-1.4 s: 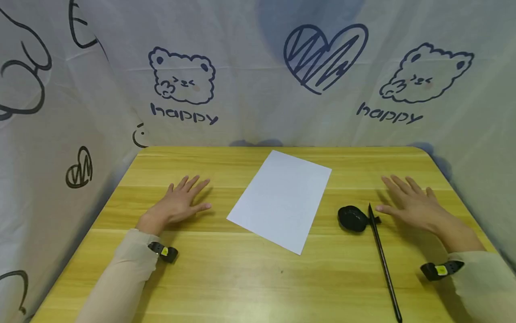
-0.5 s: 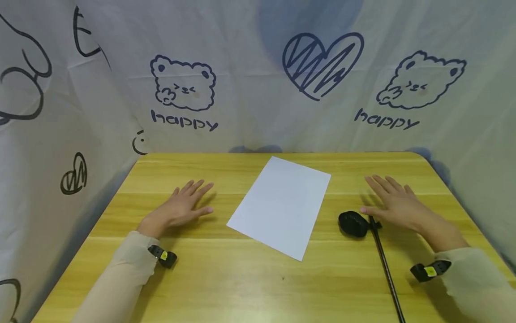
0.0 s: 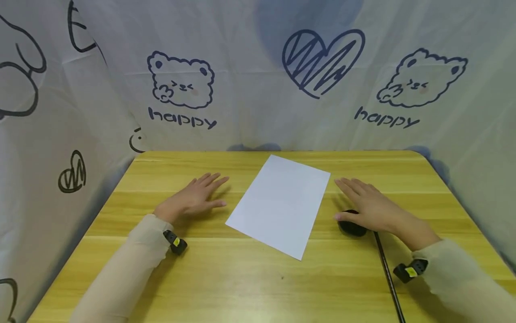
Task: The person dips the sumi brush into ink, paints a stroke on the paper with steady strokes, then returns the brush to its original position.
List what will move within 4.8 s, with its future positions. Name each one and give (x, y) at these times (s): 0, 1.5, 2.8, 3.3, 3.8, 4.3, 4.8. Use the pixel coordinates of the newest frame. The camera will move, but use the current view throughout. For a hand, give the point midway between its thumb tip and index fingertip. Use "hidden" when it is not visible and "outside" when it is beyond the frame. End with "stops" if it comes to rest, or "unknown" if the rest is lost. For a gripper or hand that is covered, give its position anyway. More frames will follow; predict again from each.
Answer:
white paper sheet: (281, 205) (280, 205) (275, 222) (274, 228) (276, 233) (277, 239) (276, 241)
left hand: (226, 188) (255, 201) (246, 216) (242, 211) (240, 221) (239, 229) unknown
right hand: (331, 197) (288, 220) unknown

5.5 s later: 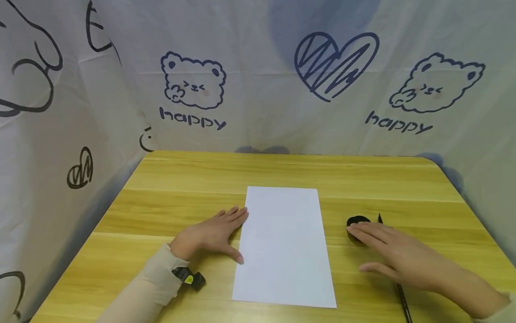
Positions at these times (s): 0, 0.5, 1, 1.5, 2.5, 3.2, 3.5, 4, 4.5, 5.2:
black sumi brush: (394, 270) (394, 270) (394, 270) (395, 270) (394, 270) (399, 266) (404, 262) (411, 230) (415, 209) (412, 193)
right hand: (349, 244) (372, 248) (385, 256) (388, 264) (387, 267) (391, 252) (390, 243) (384, 219) (385, 205) (386, 194)

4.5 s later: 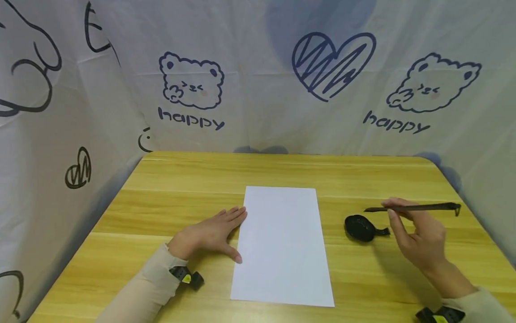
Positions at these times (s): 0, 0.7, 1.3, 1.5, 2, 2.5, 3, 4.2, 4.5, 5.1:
black sumi brush: (411, 208) (408, 192) (401, 191) (399, 192) (395, 192) (395, 192) (394, 190) (392, 193) (385, 194) (383, 194)
right hand: (381, 204) (383, 194) (378, 195) (376, 195) (374, 196) (373, 197) (373, 196) (369, 201) (365, 203) unknown

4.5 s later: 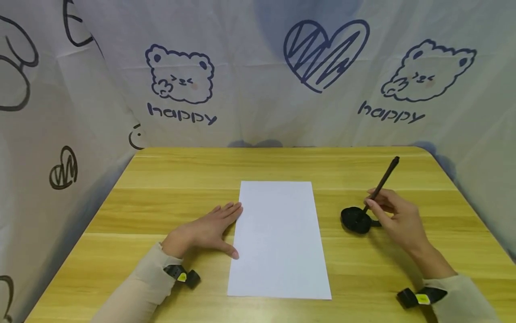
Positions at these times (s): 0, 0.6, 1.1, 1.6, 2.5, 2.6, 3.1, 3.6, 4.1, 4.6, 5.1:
black sumi brush: (380, 187) (378, 187) (376, 187) (389, 184) (395, 181) (394, 180) (389, 183) (395, 182) (394, 183) (388, 184) (387, 185)

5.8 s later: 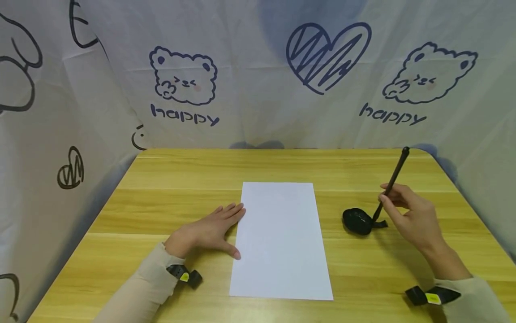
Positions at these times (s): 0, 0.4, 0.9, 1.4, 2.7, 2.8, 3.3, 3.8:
black sumi brush: (389, 186) (393, 184) (384, 188) (385, 188) (348, 165) (341, 165) (305, 167) (279, 170)
right hand: (373, 191) (374, 190) (367, 195) (368, 195) (333, 175) (327, 175) (295, 175) (271, 179)

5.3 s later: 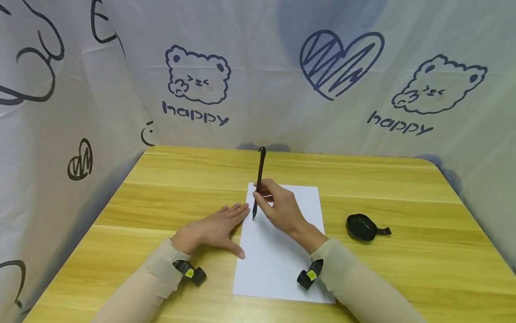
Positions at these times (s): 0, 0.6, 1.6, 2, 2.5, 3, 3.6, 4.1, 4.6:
black sumi brush: (259, 183) (263, 187) (270, 191) (272, 192) (276, 191) (279, 191) (286, 189) (293, 188) (301, 188)
right hand: (253, 189) (257, 192) (263, 197) (265, 199) (269, 198) (272, 197) (278, 196) (285, 196) (292, 195)

